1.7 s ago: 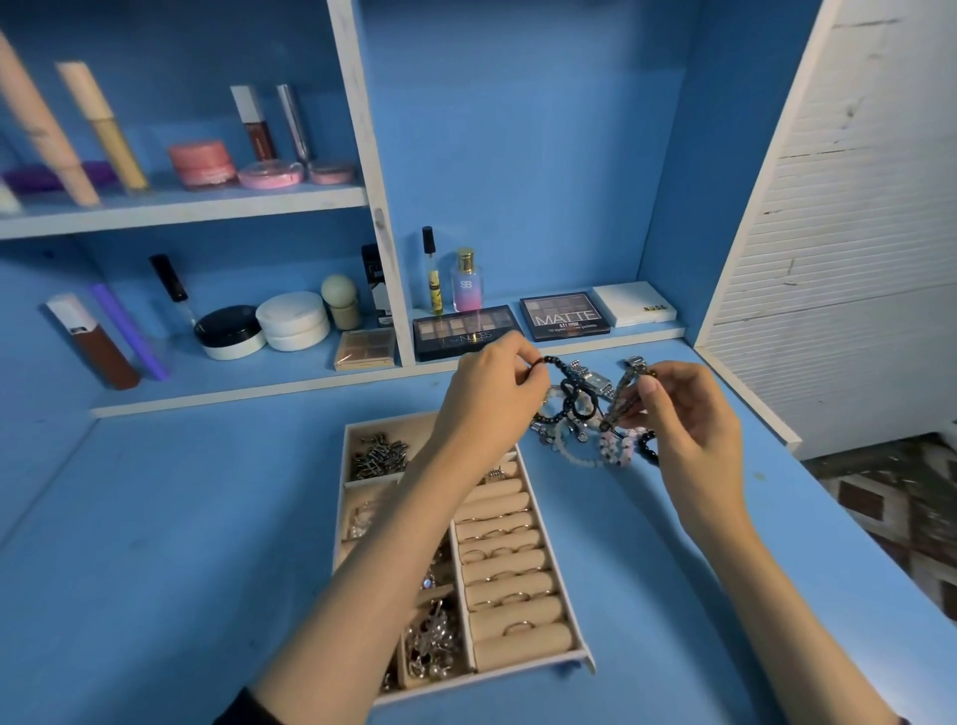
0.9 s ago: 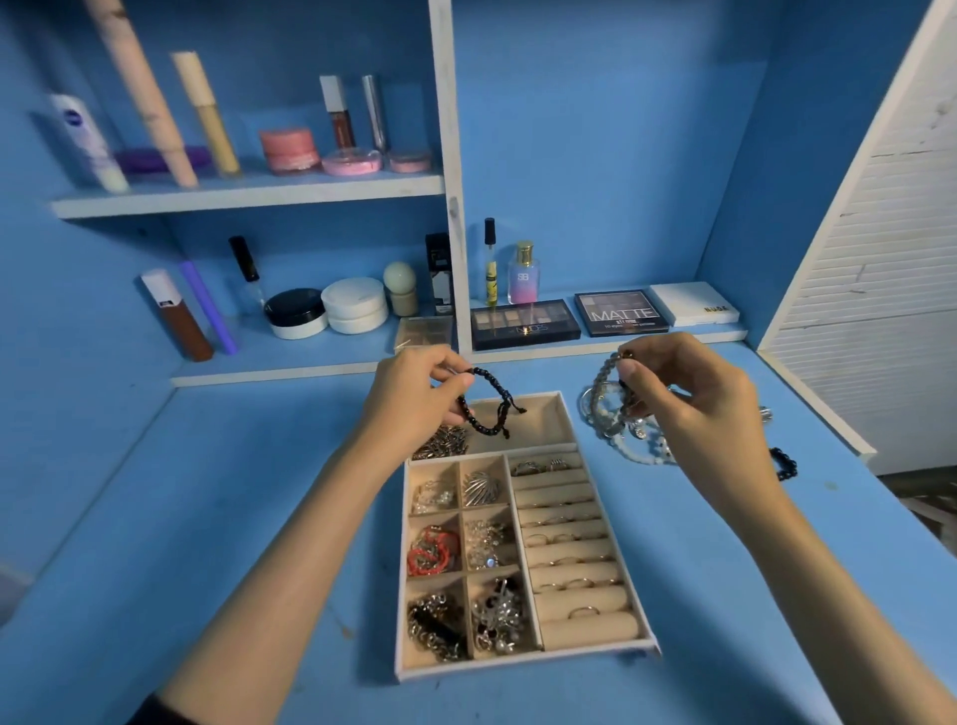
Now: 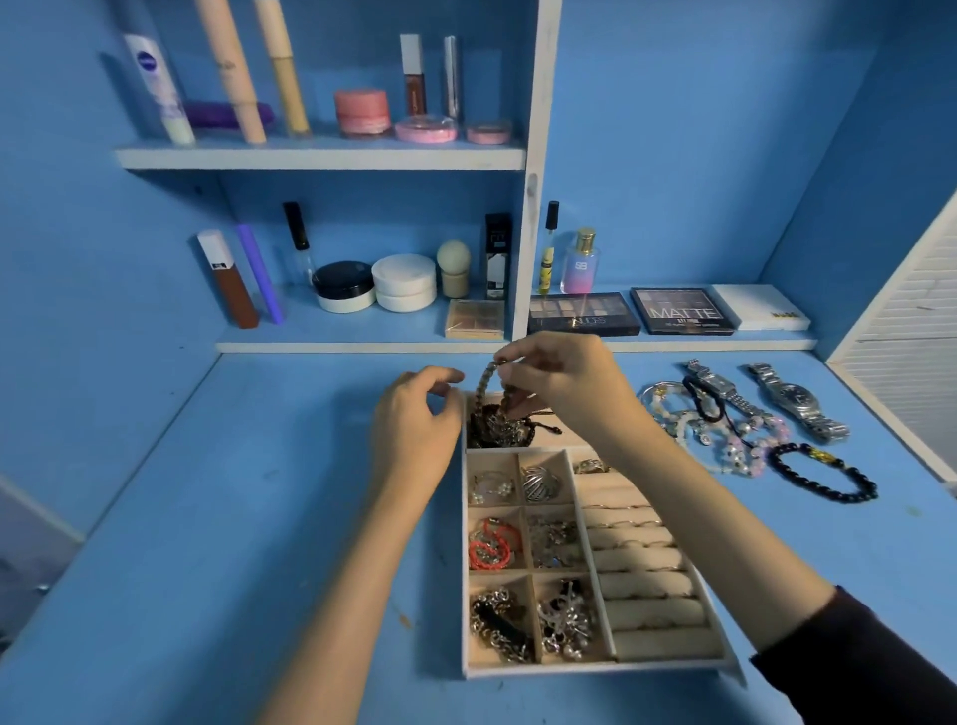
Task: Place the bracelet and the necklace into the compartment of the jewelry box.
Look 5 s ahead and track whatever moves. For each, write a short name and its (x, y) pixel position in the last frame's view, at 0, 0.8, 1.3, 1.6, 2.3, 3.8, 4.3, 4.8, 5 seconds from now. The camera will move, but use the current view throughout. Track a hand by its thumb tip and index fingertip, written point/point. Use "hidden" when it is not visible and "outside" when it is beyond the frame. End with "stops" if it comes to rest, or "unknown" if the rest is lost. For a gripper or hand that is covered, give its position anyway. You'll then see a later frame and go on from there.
grey-brown beaded bracelet: (493, 396) (500, 423) stops
white translucent bracelet: (709, 447) (709, 447) (709, 447) (704, 444) (850, 397) (597, 441) stops
black cord bracelet: (703, 398) (703, 398) (703, 398) (703, 398) (713, 408) (495, 515) (506, 532) stops
left hand: (453, 385)/(467, 371) (470, 386)/(486, 375) (631, 406)/(644, 402) (666, 420)/(682, 418) (668, 393)/(712, 375) (486, 518)/(499, 511) (487, 519)/(484, 533) (526, 555)/(536, 499) (519, 544)/(527, 512)
right hand: (506, 371)/(499, 365) (526, 403)/(520, 394) (683, 452)/(693, 440) (702, 470)/(709, 469) (866, 367)/(859, 375) (619, 401)/(610, 407) stops

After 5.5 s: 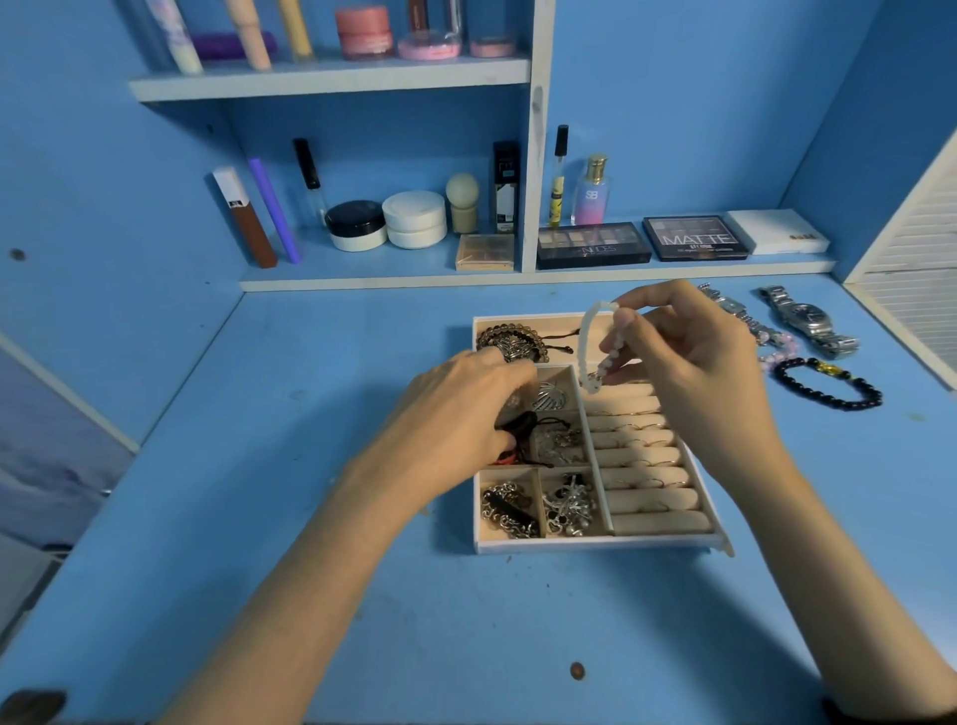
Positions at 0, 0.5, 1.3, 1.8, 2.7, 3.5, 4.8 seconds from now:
black cord bracelet: (520, 433) (519, 441) (510, 443) (514, 454) stops
left hand: (520, 432)/(543, 390) (545, 430)/(525, 438) (536, 401)/(538, 387) (515, 435)/(542, 438) (503, 444)/(545, 456) (518, 438)/(526, 440) (517, 419)/(530, 424)

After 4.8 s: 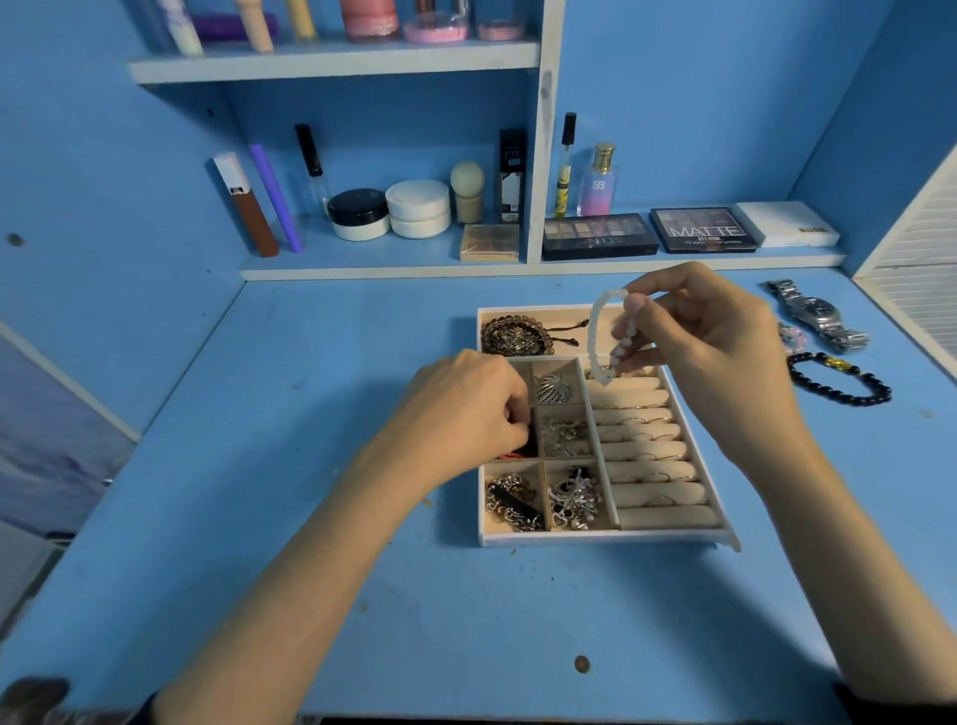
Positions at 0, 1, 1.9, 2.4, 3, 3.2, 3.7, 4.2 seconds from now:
white translucent bracelet: (610, 335) (524, 313) (523, 336) stops
pastel pink beaded bracelet: (794, 338) (794, 338) (769, 331) (817, 304) outside (953, 260) (769, 247) (549, 271)
black beaded bracelet with gold charm: (837, 378) (837, 378) (837, 378) (837, 378) (837, 378) (855, 374) (640, 280) (492, 263)
left hand: (522, 412)/(535, 417) (501, 305)/(508, 303) (701, 302)/(703, 304) (732, 308)/(740, 315) (795, 362)/(784, 363) (796, 350)/(778, 364) (647, 237)/(642, 234) (492, 227)/(489, 227)
right hand: (633, 299)/(626, 302) (550, 308)/(548, 313) (738, 343)/(743, 352) (784, 326)/(785, 336) (916, 250)/(906, 264) (909, 247)/(898, 263) (749, 223)/(745, 237) (550, 254)/(551, 265)

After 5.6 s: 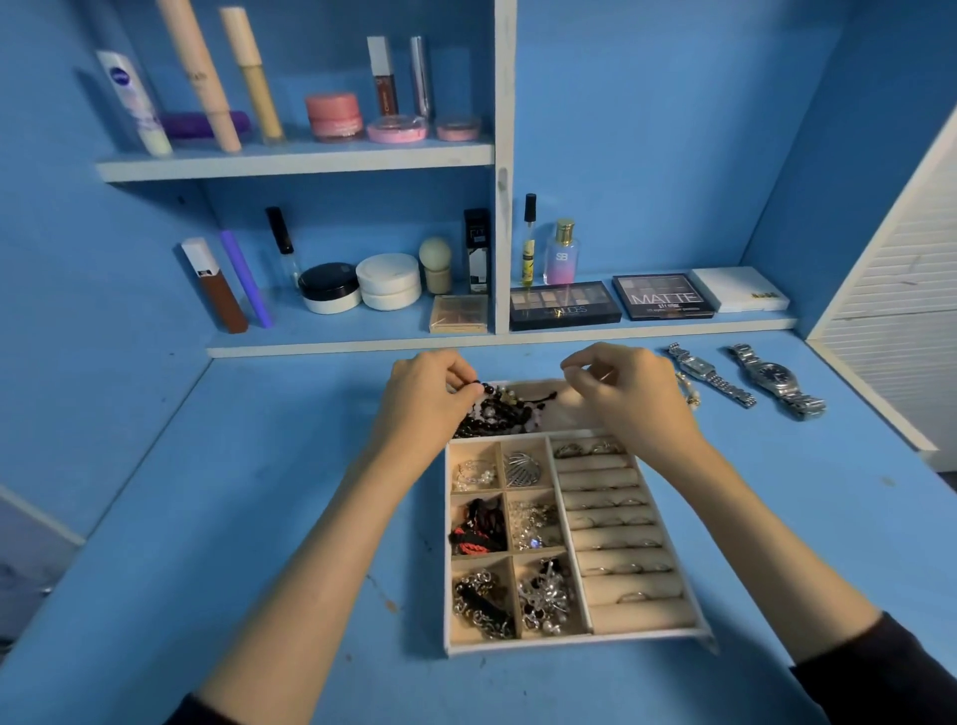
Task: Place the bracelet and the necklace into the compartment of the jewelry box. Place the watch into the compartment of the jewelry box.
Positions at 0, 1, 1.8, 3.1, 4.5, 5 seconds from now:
cream and gold beaded bracelet: (686, 390) hidden (683, 385) (619, 350) (510, 402) (510, 402)
silver charm bangle: (665, 401) (665, 401) (679, 385) (714, 341) (518, 388) (508, 402)
left hand: (482, 383)/(479, 384) (532, 388)/(531, 364) (635, 389)/(643, 371) (613, 316)/(612, 322) (465, 393)/(470, 388) (470, 376)/(470, 373)
right hand: (573, 368)/(559, 369) (671, 387)/(644, 377) (700, 373)/(696, 368) (740, 335)/(745, 333) (540, 380)/(537, 386) (533, 382)/(526, 384)

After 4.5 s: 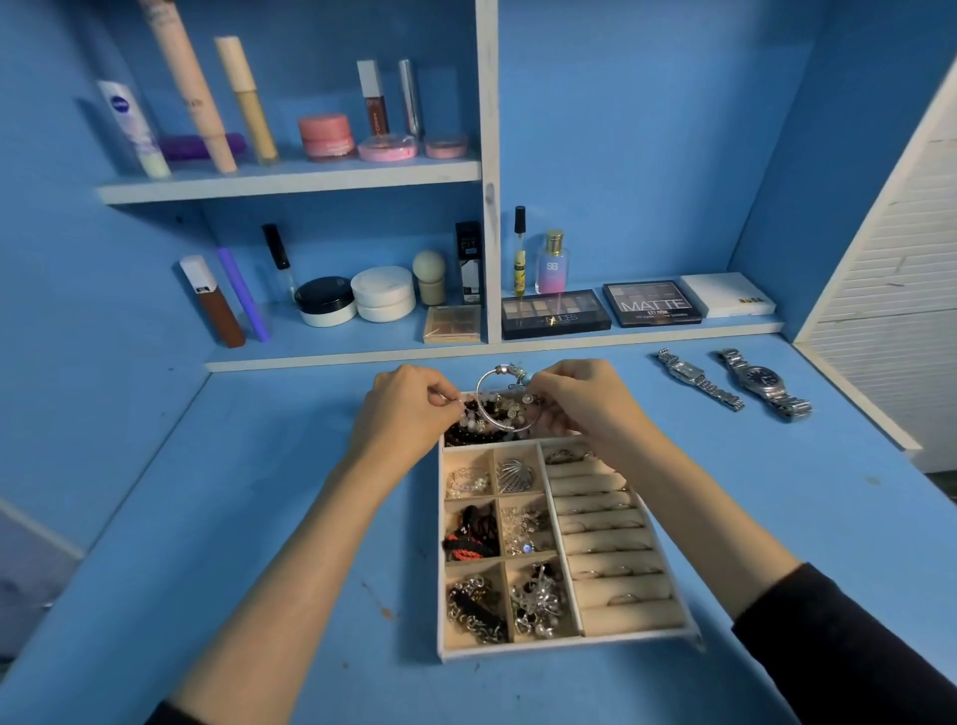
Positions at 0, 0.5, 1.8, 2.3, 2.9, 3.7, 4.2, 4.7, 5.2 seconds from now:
slim silver square-faced watch: (694, 377) (694, 377) (684, 366) (601, 324) (530, 345) (522, 353) (525, 353) (552, 381) (552, 386)
left hand: (458, 402)/(463, 397) (462, 385)/(463, 382) (622, 389)/(630, 375) (591, 351)/(572, 289) (511, 345)/(498, 279) (521, 348)/(509, 308) (537, 348)/(498, 285) (543, 352)/(561, 357) (552, 366)/(548, 382)
right hand: (531, 387)/(529, 393) (524, 390)/(518, 391) (681, 374)/(691, 380) (600, 302)/(589, 299) (562, 364)/(536, 355) (543, 362)/(537, 376) (536, 358)/(536, 371) (561, 363)/(555, 377) (560, 377)/(561, 391)

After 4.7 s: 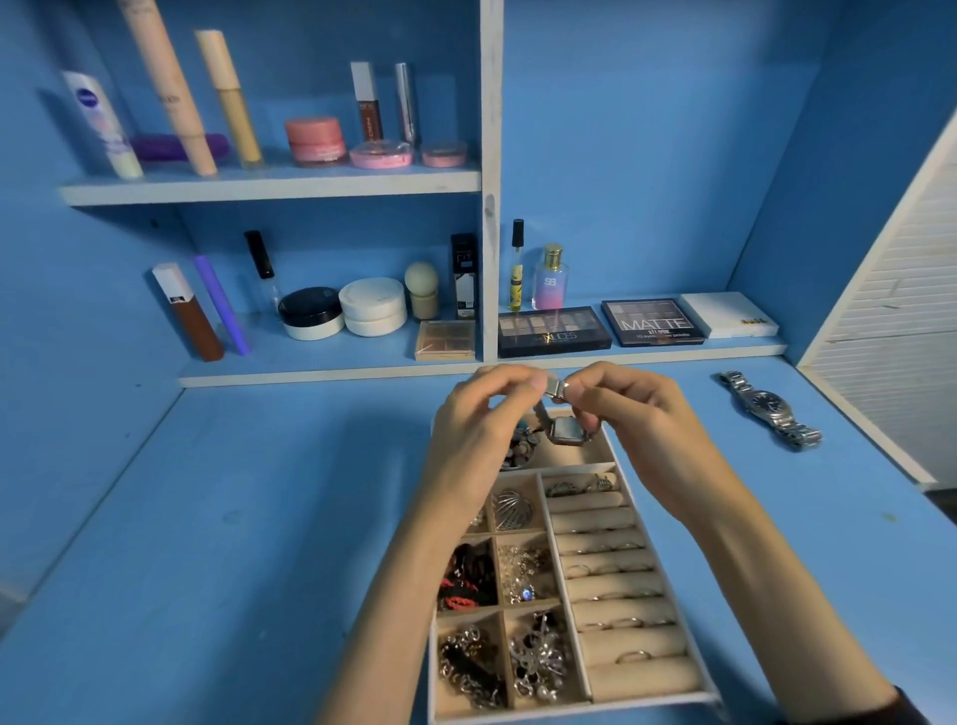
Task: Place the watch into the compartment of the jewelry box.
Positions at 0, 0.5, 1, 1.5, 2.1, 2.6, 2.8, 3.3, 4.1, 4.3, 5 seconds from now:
slim silver square-faced watch: (561, 414) (560, 419) (535, 386) (560, 405) (563, 428) stops
large silver round-faced watch: (769, 407) (769, 407) (769, 407) (769, 407) (769, 407) (769, 407) (769, 407) (731, 372) (530, 386) (507, 390) (502, 388)
left hand: (547, 379)/(566, 384) (557, 394)/(552, 411) (531, 339)/(535, 359) (531, 384)/(513, 370) (538, 412)/(534, 412) (595, 389)/(592, 377) (673, 398)/(671, 389) (713, 405)/(705, 324) (487, 369)/(485, 331) (471, 353)/(467, 322) (477, 359)/(472, 333)
right hand: (567, 391)/(559, 405) (565, 405)/(566, 420) (509, 463)/(531, 357) (570, 413)/(568, 387) (578, 415)/(572, 404) (658, 396)/(653, 377) (740, 401)/(780, 368) (719, 368)/(732, 360) (552, 389)/(540, 371) (536, 398)/(507, 376) (532, 409)/(534, 427)

